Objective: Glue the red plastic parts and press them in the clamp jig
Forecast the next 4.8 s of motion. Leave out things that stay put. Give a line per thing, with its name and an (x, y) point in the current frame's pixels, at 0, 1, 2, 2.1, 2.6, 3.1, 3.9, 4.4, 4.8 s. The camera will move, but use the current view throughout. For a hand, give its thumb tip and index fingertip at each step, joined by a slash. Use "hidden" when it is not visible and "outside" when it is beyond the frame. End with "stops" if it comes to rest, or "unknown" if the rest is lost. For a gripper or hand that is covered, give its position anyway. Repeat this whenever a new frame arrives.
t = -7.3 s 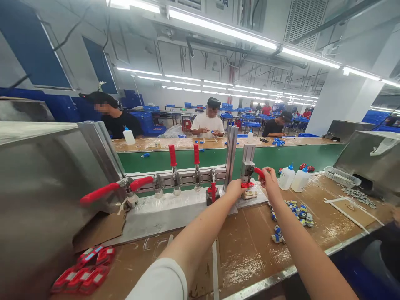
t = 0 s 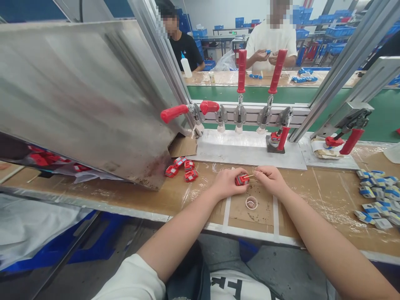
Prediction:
red plastic shell: (242, 178) (243, 175) (243, 177) (244, 176) (235, 174) stops
red plastic shell: (191, 176) (191, 176) (191, 176) (191, 176) (191, 176) (194, 181) (236, 186) stops
thin glue stick: (249, 176) (256, 186) (252, 175) (252, 175) (254, 198) (253, 199) (244, 181) (247, 181) (254, 198)
left hand: (247, 186)/(246, 177) (247, 183)/(247, 172) (247, 183)/(248, 173) (247, 183)/(248, 173) (237, 178)/(232, 165) (203, 182)/(199, 175) (245, 193)/(241, 177) stops
right hand: (254, 172)/(265, 180) (256, 189)/(270, 190) (251, 176)/(262, 183) (252, 177)/(263, 182) (258, 197)/(268, 196) (256, 203)/(266, 199) (247, 178)/(261, 183) (254, 187)/(267, 188) (255, 195)/(267, 195)

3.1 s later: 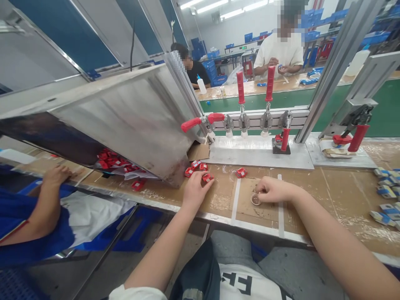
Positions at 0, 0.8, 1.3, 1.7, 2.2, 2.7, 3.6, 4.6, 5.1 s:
red plastic shell: (241, 172) (241, 172) (241, 172) (241, 172) (241, 172) (241, 172) hidden (288, 173) (288, 173)
red plastic shell: (207, 178) (242, 183) (244, 182) (244, 182) (244, 183) (245, 183) (253, 164) (244, 169) (241, 170)
thin glue stick: (258, 195) (250, 179) (252, 178) (259, 194) (249, 177) (252, 179) (256, 193) stops
left hand: (214, 180)/(211, 174) (251, 190)/(247, 176) (251, 189)/(247, 175) (251, 190)/(248, 177) (251, 190)/(248, 176) (252, 190)/(248, 177) (261, 171)/(256, 157) (262, 166)/(266, 158) (243, 175)/(240, 170)
right hand: (261, 198)/(269, 194) (251, 175)/(264, 180) (257, 183)/(269, 184) (259, 190)/(269, 190) (251, 177)/(263, 182) (257, 181)/(266, 182) (372, 166)/(380, 168) (288, 171)/(286, 166) (287, 173)/(284, 165)

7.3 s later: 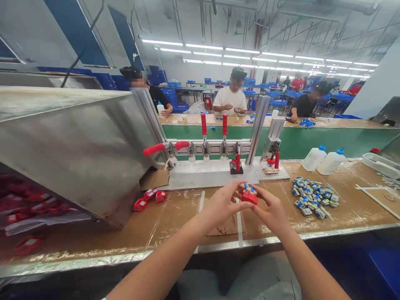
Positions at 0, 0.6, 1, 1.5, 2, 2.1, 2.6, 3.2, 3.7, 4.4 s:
red plastic shell: (249, 197) (227, 172) (236, 167) (236, 172) (236, 178) (236, 179) (232, 194) (236, 188) (239, 181) (243, 191)
blue and white insert: (249, 189) (252, 189) (255, 189) (255, 189) (306, 231) (304, 231) (273, 215) (256, 213) (240, 193) (245, 191)
left hand: (250, 204)/(250, 185) (231, 177)/(231, 171) (239, 172)/(237, 169) (243, 173)/(242, 169) (240, 173)/(237, 170) (236, 174)/(234, 175) (233, 192)/(232, 186) (234, 196)/(237, 198) (234, 177)/(242, 180) (242, 185)/(247, 189)
right hand: (249, 203)/(250, 186) (241, 161)/(245, 166) (242, 154)/(245, 156) (294, 176)/(292, 172) (302, 231)/(311, 225) (303, 229)/(309, 224) (275, 217)/(275, 208) (262, 217)/(258, 205) (245, 197)/(245, 187) (252, 202)/(246, 190)

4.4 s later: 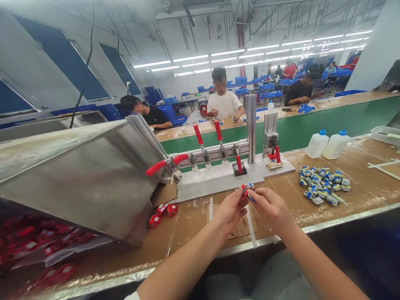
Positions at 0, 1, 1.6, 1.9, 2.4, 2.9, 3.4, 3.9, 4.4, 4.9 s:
red plastic shell: (245, 192) (247, 182) (238, 169) (229, 171) (235, 166) (237, 163) stops
blue and white insert: (251, 190) (254, 176) hidden hidden hidden hidden hidden hidden hidden hidden
red toggle clamp handle: (239, 164) (239, 164) (239, 164) (239, 164) (238, 154) (237, 153) (238, 157) (239, 159) (238, 163) (238, 163)
red toggle clamp handle: (277, 154) (277, 154) (277, 154) (277, 154) (277, 154) (277, 154) (277, 154) (277, 154) (277, 154) (283, 135)
left hand: (242, 186)/(250, 189) (249, 173)/(250, 183) (241, 176)/(240, 166) (233, 174)/(232, 166) (238, 169)/(237, 163) (239, 165)/(239, 160) (238, 165)/(239, 159) (238, 166)/(239, 159) (234, 174)/(237, 167) (272, 168)/(278, 161)
right hand: (256, 201)/(247, 191) (246, 182)/(248, 171) (234, 170)/(236, 170) (238, 162)/(240, 163) (237, 153)/(236, 151) (236, 155)/(235, 156) (237, 164)/(236, 164) (238, 171)/(239, 173) (269, 155)/(273, 155) (286, 136)/(288, 131)

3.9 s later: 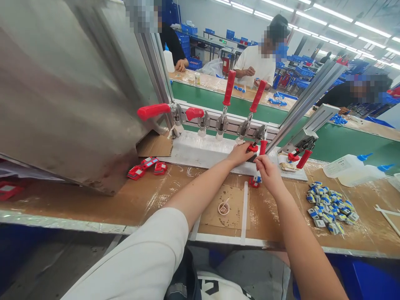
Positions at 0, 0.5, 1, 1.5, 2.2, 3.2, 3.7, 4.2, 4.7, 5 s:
red plastic shell: (254, 182) (254, 182) hidden hidden (289, 155) (293, 158) (295, 158) (295, 158) (293, 156) (291, 155)
red plastic shell: (293, 157) (293, 157) (303, 159) hidden hidden hidden hidden hidden hidden hidden
red toggle clamp handle: (304, 159) (304, 160) (336, 146) (332, 153) (339, 148) (302, 158) (303, 160) (303, 160) (324, 157) (326, 156)
left hand: (251, 153)/(255, 145) (246, 160)/(251, 153) (290, 173)/(299, 168) (256, 188)/(263, 189) (292, 163)/(291, 152) (293, 169)/(295, 157) (211, 200)/(215, 199) (248, 191)/(248, 191) (294, 163)/(291, 155) (294, 162)/(291, 154)
right hand: (257, 162)/(255, 164) (299, 159)/(300, 161) (350, 151)/(346, 145) (348, 156)/(337, 154) (354, 148)/(336, 146) (293, 168)/(286, 164) (316, 157)/(312, 167) unknown

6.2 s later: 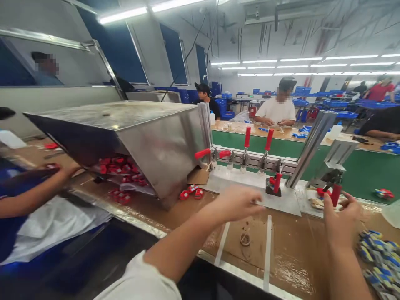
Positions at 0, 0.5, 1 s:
red plastic shell: (199, 193) (225, 200) (257, 208)
left hand: (263, 210)/(261, 204) (215, 202)/(215, 198) (263, 217)/(262, 200)
right hand: (322, 193)/(335, 192) (246, 232)/(258, 237) (253, 230)/(265, 234)

